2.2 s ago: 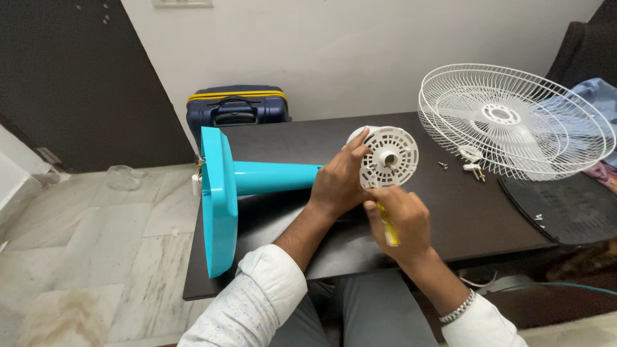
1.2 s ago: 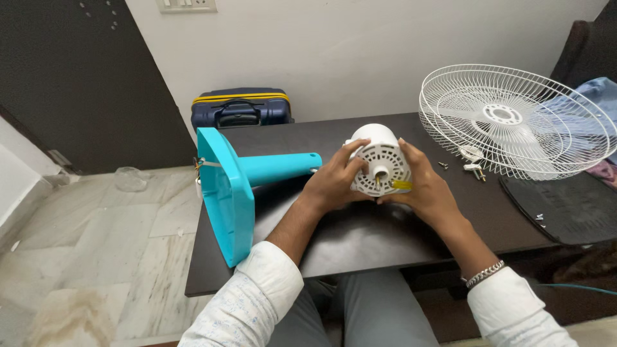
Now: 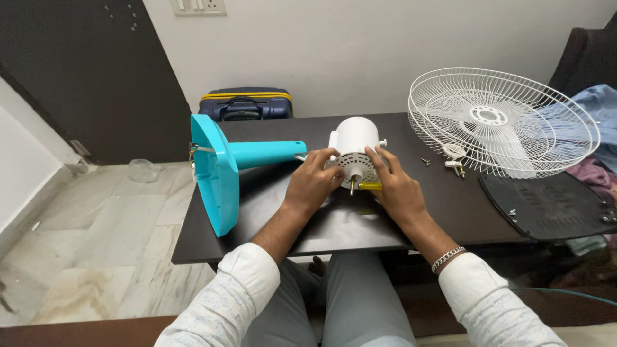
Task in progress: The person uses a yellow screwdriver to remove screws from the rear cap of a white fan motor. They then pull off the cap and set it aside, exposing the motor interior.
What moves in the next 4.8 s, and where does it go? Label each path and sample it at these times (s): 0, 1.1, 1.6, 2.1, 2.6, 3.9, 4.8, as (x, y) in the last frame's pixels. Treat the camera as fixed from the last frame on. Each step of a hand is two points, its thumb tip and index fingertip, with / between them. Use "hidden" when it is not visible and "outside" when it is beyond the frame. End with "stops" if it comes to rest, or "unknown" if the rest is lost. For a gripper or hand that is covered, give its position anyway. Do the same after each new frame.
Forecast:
yellow screwdriver: (368, 185) (363, 185) (363, 187) (363, 187) (365, 185) (388, 188) (462, 164)
left hand: (341, 178)/(338, 175) (337, 174)/(331, 166) (334, 174)/(326, 164) (333, 175)/(326, 166) (334, 174)/(328, 164) (323, 194)/(320, 188) (389, 166)/(393, 154)
right hand: (370, 189)/(368, 148) (369, 188)/(365, 151) (368, 186)/(363, 152) (367, 188)/(363, 152) (367, 188)/(364, 152) (366, 184)/(370, 173) (446, 166)/(451, 164)

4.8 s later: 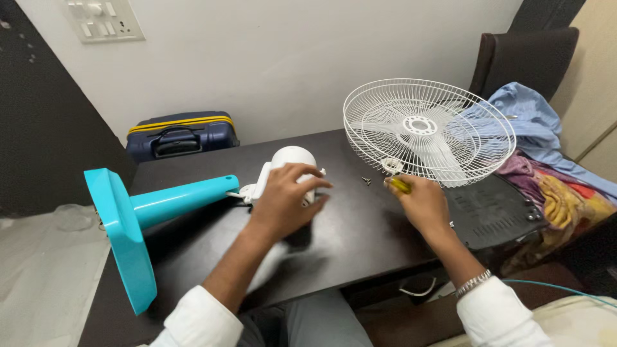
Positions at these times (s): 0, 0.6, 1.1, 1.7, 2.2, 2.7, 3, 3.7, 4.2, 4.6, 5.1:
yellow screwdriver: (401, 186) (378, 183) (360, 199) (380, 208) stops
white round vented motor cap: (307, 197) (288, 207) (303, 205) (303, 204) (302, 202) (300, 203) (299, 205) (294, 207) (298, 205) (298, 205) (297, 194)
left hand: (325, 202)/(327, 188) (276, 201)/(276, 184) (276, 210)/(265, 186) (276, 207)/(254, 195) (275, 209)/(256, 190) (274, 206)/(257, 197) (273, 206)/(255, 198) (271, 203)/(259, 205) (275, 207)/(263, 198) (272, 212)/(261, 207) (265, 199)/(249, 198)
right hand: (388, 187)/(393, 183) (372, 187)/(375, 177) (359, 204)/(359, 190) (377, 215)/(375, 206) (318, 165)/(337, 147) (292, 174)/(278, 166) (297, 172)/(281, 166) (294, 180)/(279, 173) (295, 179)/(282, 170) (292, 198)/(285, 171) (310, 232)/(294, 165)

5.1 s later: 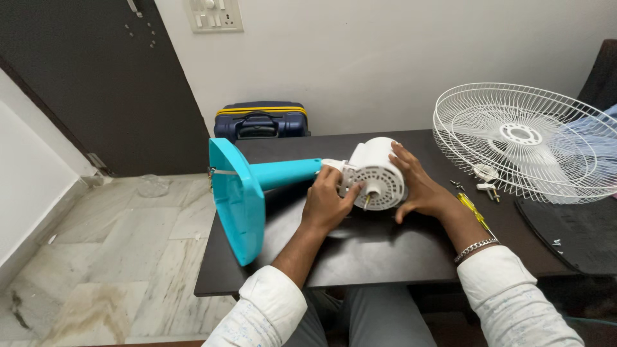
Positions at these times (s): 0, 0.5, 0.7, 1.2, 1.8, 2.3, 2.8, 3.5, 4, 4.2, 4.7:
white round vented motor cap: (375, 187) (379, 183) (387, 172) (401, 160) (398, 160) (389, 163) (386, 168) (376, 165) stops
white fan motor: (376, 159) (375, 158) (384, 166) (394, 182) (392, 183) (387, 173) (390, 173) (385, 177) stops
teal fan stand: (253, 188) (235, 191) (243, 186) (247, 196) (245, 197) (243, 197) (243, 199) (253, 199) (256, 196) stops
left hand: (362, 185)/(344, 182) (365, 186)/(348, 177) (351, 177)/(346, 157) (363, 188)/(356, 157) (364, 176)/(357, 147) (354, 180)/(358, 160) (369, 196)/(364, 169) (369, 196)/(377, 176) (364, 191)/(368, 175) stops
right hand: (396, 225)/(390, 156) (375, 211)/(393, 155) (381, 199)/(405, 147) (393, 191)/(414, 140) (391, 189)/(416, 138) (377, 197)/(421, 142) (376, 198)/(425, 140) (367, 199)/(414, 142) (367, 197)/(406, 149) (367, 197)/(410, 150) (368, 199)/(411, 151)

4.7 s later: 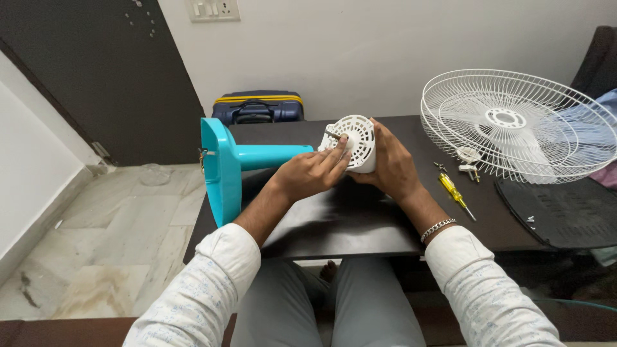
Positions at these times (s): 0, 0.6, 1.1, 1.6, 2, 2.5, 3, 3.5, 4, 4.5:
white round vented motor cap: (350, 142) (338, 167) (344, 171) (345, 176) (350, 175) (338, 177) (338, 176) (338, 175) (339, 178) (347, 170)
white fan motor: (359, 155) (364, 156) (369, 154) (366, 154) (369, 149) (361, 154) (362, 153) (362, 152) (366, 159) (368, 163)
left hand: (339, 162)/(344, 151) (333, 155)/(342, 110) (347, 177)/(349, 143) (352, 181)/(337, 155) (350, 176)/(340, 156) (317, 130)/(323, 121) (296, 144)/(301, 111) (314, 146)/(309, 117) (345, 207)/(344, 143) (346, 198)/(355, 139)
right hand: (346, 174)/(380, 123) (348, 189)/(357, 141) (348, 190)/(355, 151) (353, 184)/(352, 152) (357, 175)/(354, 145) (353, 186)/(351, 151) (354, 187)/(351, 150) (352, 186)/(351, 150) (356, 195)/(350, 156) (355, 192)/(360, 145)

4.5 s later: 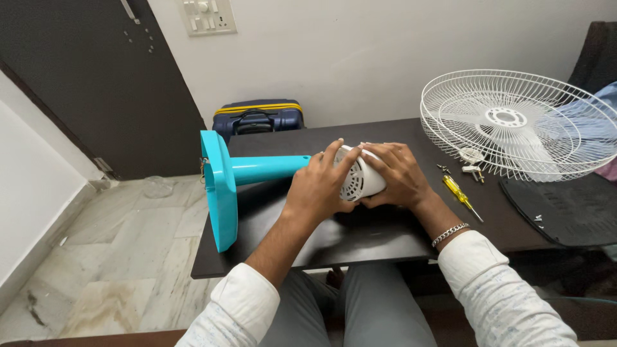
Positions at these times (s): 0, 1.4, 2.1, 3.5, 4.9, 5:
white round vented motor cap: (350, 178) (347, 182) (343, 178) (324, 179) (321, 207) (310, 211)
white fan motor: (371, 171) (367, 171) (367, 171) (360, 177) (368, 177) (368, 177)
left hand: (351, 206)/(357, 147) (349, 203)/(345, 155) (353, 204)/(365, 168) (347, 195)/(347, 185) (335, 235)/(315, 172) (326, 239)/(303, 174)
right hand: (359, 200)/(362, 153) (354, 203)/(359, 152) (353, 200)/(357, 154) (354, 201)/(348, 166) (369, 206)/(365, 162) (371, 207)/(363, 165)

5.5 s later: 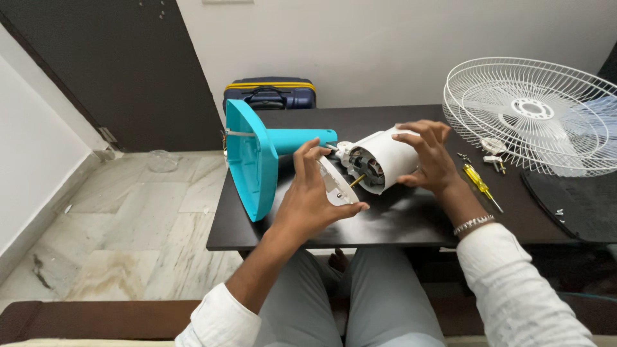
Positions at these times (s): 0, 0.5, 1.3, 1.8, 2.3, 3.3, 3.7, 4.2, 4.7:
white round vented motor cap: (337, 182) (394, 183) (492, 206) (572, 227) outside outside (616, 99) (539, 128) (539, 135)
white fan motor: (386, 158) (404, 155) stops
left hand: (363, 209)/(321, 149) (418, 219)/(382, 142) unknown
right hand: (393, 185)/(395, 136) (403, 214)/(414, 204) (514, 217)/(525, 214) (594, 240)/(614, 238) outside outside (606, 147)/(616, 138) (539, 151)/(544, 143) (531, 130)/(536, 122)

